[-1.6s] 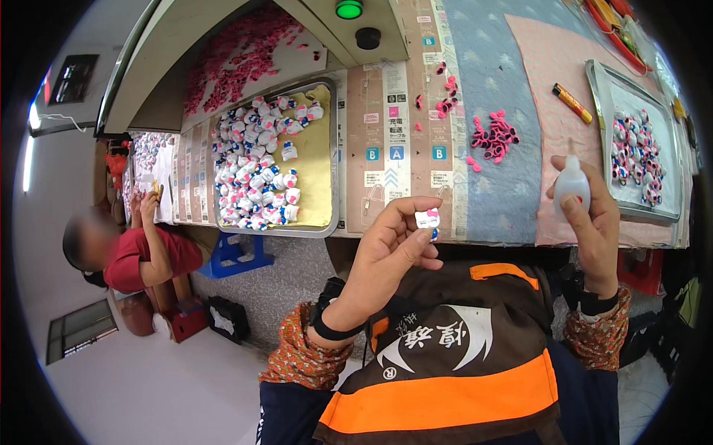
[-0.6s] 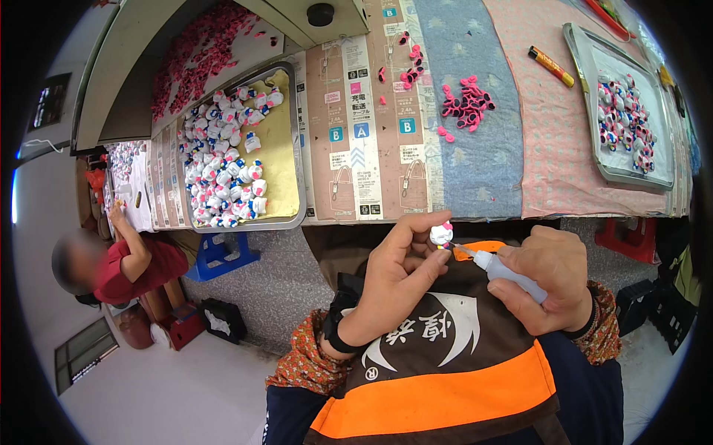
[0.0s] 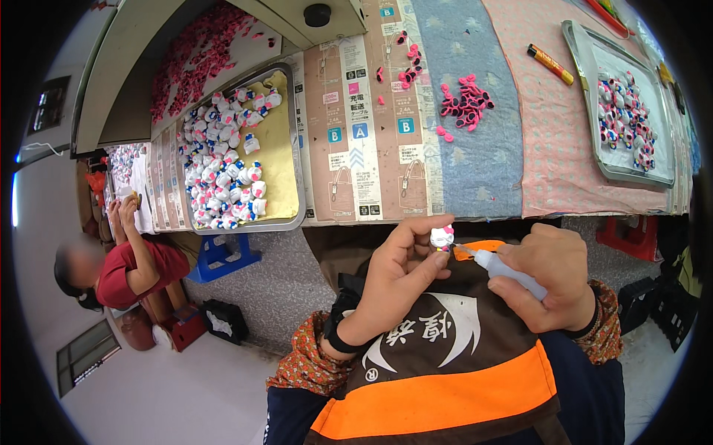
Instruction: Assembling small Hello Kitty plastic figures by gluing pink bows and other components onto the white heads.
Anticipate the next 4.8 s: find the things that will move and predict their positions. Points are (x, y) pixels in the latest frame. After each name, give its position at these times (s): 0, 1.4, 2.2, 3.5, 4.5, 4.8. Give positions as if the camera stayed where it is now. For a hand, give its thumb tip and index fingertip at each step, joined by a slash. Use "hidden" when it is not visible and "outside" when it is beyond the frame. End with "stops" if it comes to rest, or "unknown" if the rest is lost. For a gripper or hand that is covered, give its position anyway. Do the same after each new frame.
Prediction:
translucent glue bottle: (510, 275) (564, 98) stops
tiny pink sunglasses: hidden hidden (475, 123) (446, 235) (445, 246) (447, 247)
left hand: (443, 257)/(446, 219) (428, 241)/(437, 213) (428, 238)/(434, 213) (443, 246)/(439, 212) (439, 248)/(437, 221) (441, 251)/(441, 224)
right hand: (495, 284)/(504, 261) (560, 106)/(565, 75) (490, 126)/(483, 118) (460, 233)/(465, 228) (456, 249)/(467, 243) (455, 248)/(468, 240)

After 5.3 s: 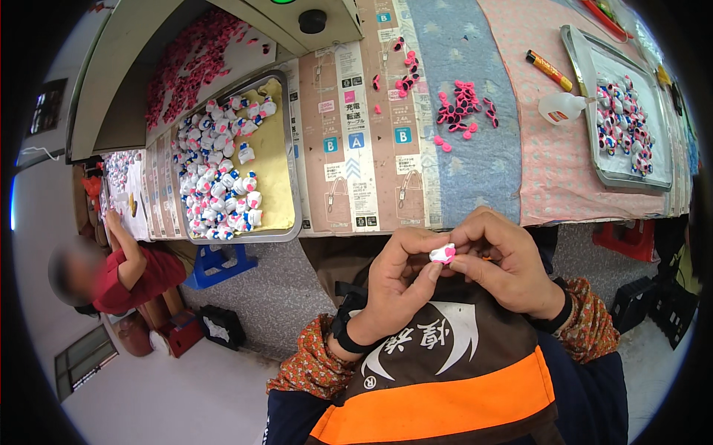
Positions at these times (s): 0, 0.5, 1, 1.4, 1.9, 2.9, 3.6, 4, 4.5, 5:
left hand: (438, 267)/(442, 239) (440, 269)/(447, 241) (440, 265)/(443, 237) (437, 260)/(440, 233) (432, 252)/(438, 238) (440, 269)/(439, 248) stops
right hand: (458, 261)/(457, 247) (458, 265)/(462, 255) (456, 260)/(457, 251) (455, 252)/(457, 244) (459, 256)/(457, 246) (457, 264)/(464, 258) (457, 260)/(462, 252) (459, 266)/(466, 254) stops

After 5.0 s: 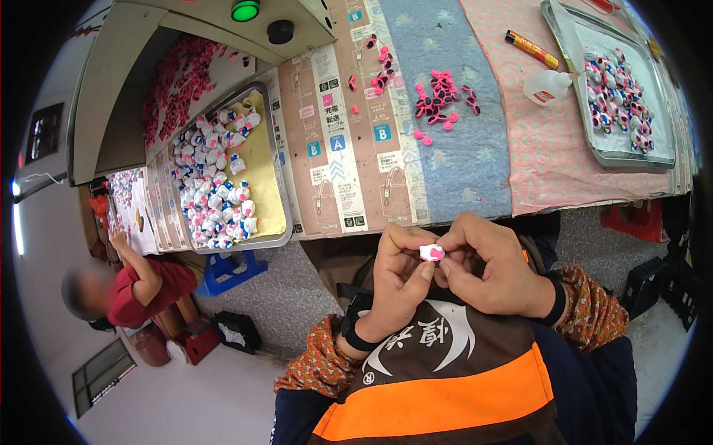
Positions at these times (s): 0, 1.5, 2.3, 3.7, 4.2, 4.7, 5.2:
translucent glue bottle: (546, 87) (546, 87) (546, 87) (567, 114) (527, 239) (494, 288) (483, 285)
white Hello Kitty figure: (432, 253) (438, 251) (512, 210) hidden hidden hidden hidden
white Hello Kitty figure: (237, 165) (237, 165) (237, 165) (284, 176) (413, 221) (424, 239) (429, 243)
tiny pink sunglasses: hidden (446, 255) (518, 212) hidden hidden hidden hidden
left hand: (432, 261)/(422, 241) (437, 266)/(432, 237) (442, 242)/(450, 214) (285, 185)/(286, 157) (419, 238)/(409, 200) (437, 253)/(419, 229) (438, 258)/(422, 235)
right hand: (446, 263)/(453, 254) (449, 257)/(443, 241) (514, 213)/(520, 204) (560, 119)/(557, 91) (519, 265)/(528, 191) (481, 292)/(485, 268) (473, 288)/(476, 267)

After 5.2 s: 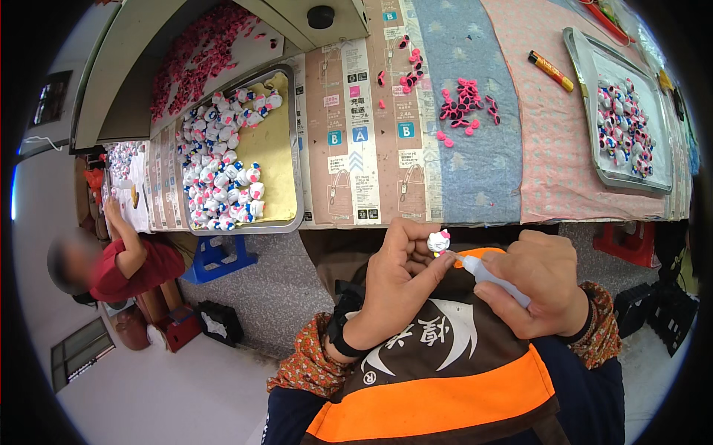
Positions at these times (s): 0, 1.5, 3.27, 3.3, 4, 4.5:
translucent glue bottle: (497, 283) (551, 108) (555, 112) stops
white Hello Kitty figure: (439, 243) (436, 230) (427, 221) (428, 221) (438, 225) hidden
tiny pink sunglasses: hidden hidden (476, 159) (479, 159) (470, 223) (489, 185)
left hand: (447, 258)/(434, 234) (432, 242)/(438, 212) (428, 226)/(434, 196) (428, 228)/(435, 197) (434, 235)/(438, 211) unknown
right hand: (485, 286)/(493, 264) (548, 117)/(554, 88) (492, 163)/(491, 157) (492, 162)/(492, 156) (482, 217)/(482, 212) (498, 192)/(490, 175)

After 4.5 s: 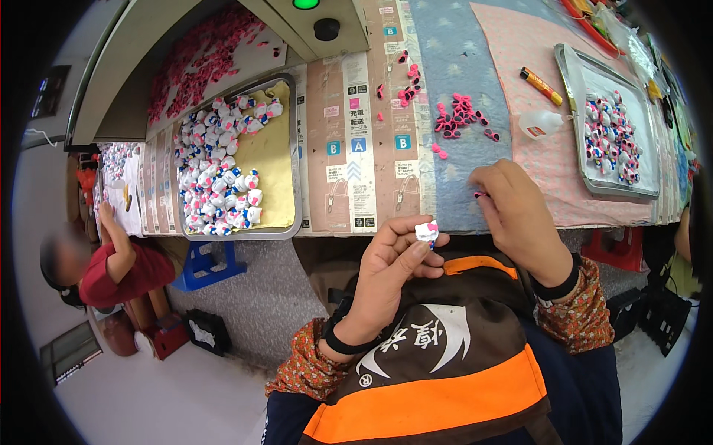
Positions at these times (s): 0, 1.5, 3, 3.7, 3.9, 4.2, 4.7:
tiny pink sunglasses: (480, 195) (444, 260) (443, 268) (443, 264) (443, 262) (443, 261) (448, 270)
right hand: (488, 202)/(482, 186) (458, 261)/(466, 252) (458, 265)/(467, 254) (462, 264)/(467, 251) (458, 262)/(463, 249) (458, 264)/(461, 250) (453, 274)/(461, 261)

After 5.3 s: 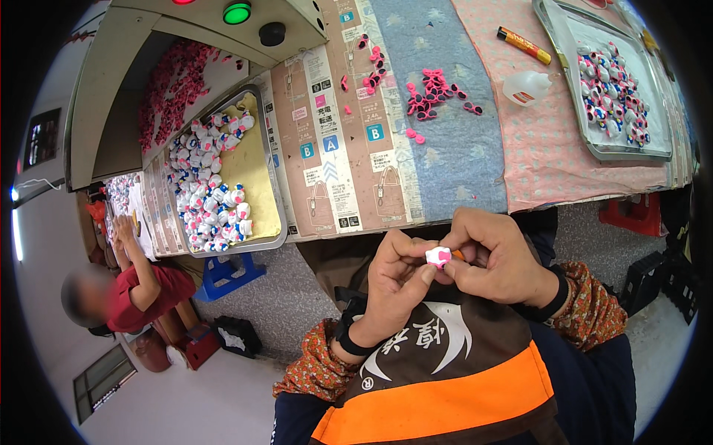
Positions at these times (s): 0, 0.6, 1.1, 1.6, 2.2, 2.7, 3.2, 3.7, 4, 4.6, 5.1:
translucent glue bottle: (526, 88) (526, 88) (526, 88) (526, 88) (526, 88) (526, 88) (528, 91) (518, 204) (508, 261) (484, 287) (486, 283)
white Hello Kitty figure: (439, 257) (442, 256) (444, 251) (446, 246) (620, 111) hidden hidden hidden hidden hidden hidden
white Hello Kitty figure: hidden hidden hidden hidden hidden (238, 195) (263, 198) (401, 214) (412, 226) (421, 243) (420, 243)
tiny pink sunglasses: hidden hidden (445, 258) (453, 244) hidden hidden hidden hidden hidden hidden hidden
left hand: (432, 270)/(425, 253) (436, 269)/(430, 251) (442, 271)/(433, 244) (448, 262)/(439, 234) (250, 203)/(245, 191) (243, 203)/(231, 190) (265, 203)/(257, 174) (403, 224)/(405, 193) (415, 239)/(416, 206) (425, 262)/(423, 220) (424, 261)/(425, 219)
right hand: (451, 267)/(457, 258) (453, 265)/(458, 255) (453, 255)/(451, 243) (455, 247)/(440, 237) (624, 112)/(625, 104) (584, 111)/(586, 79) (522, 107)/(525, 77) (516, 218)/(510, 164) (499, 272)/(500, 232) (477, 287)/(477, 260) (480, 283)/(480, 257)

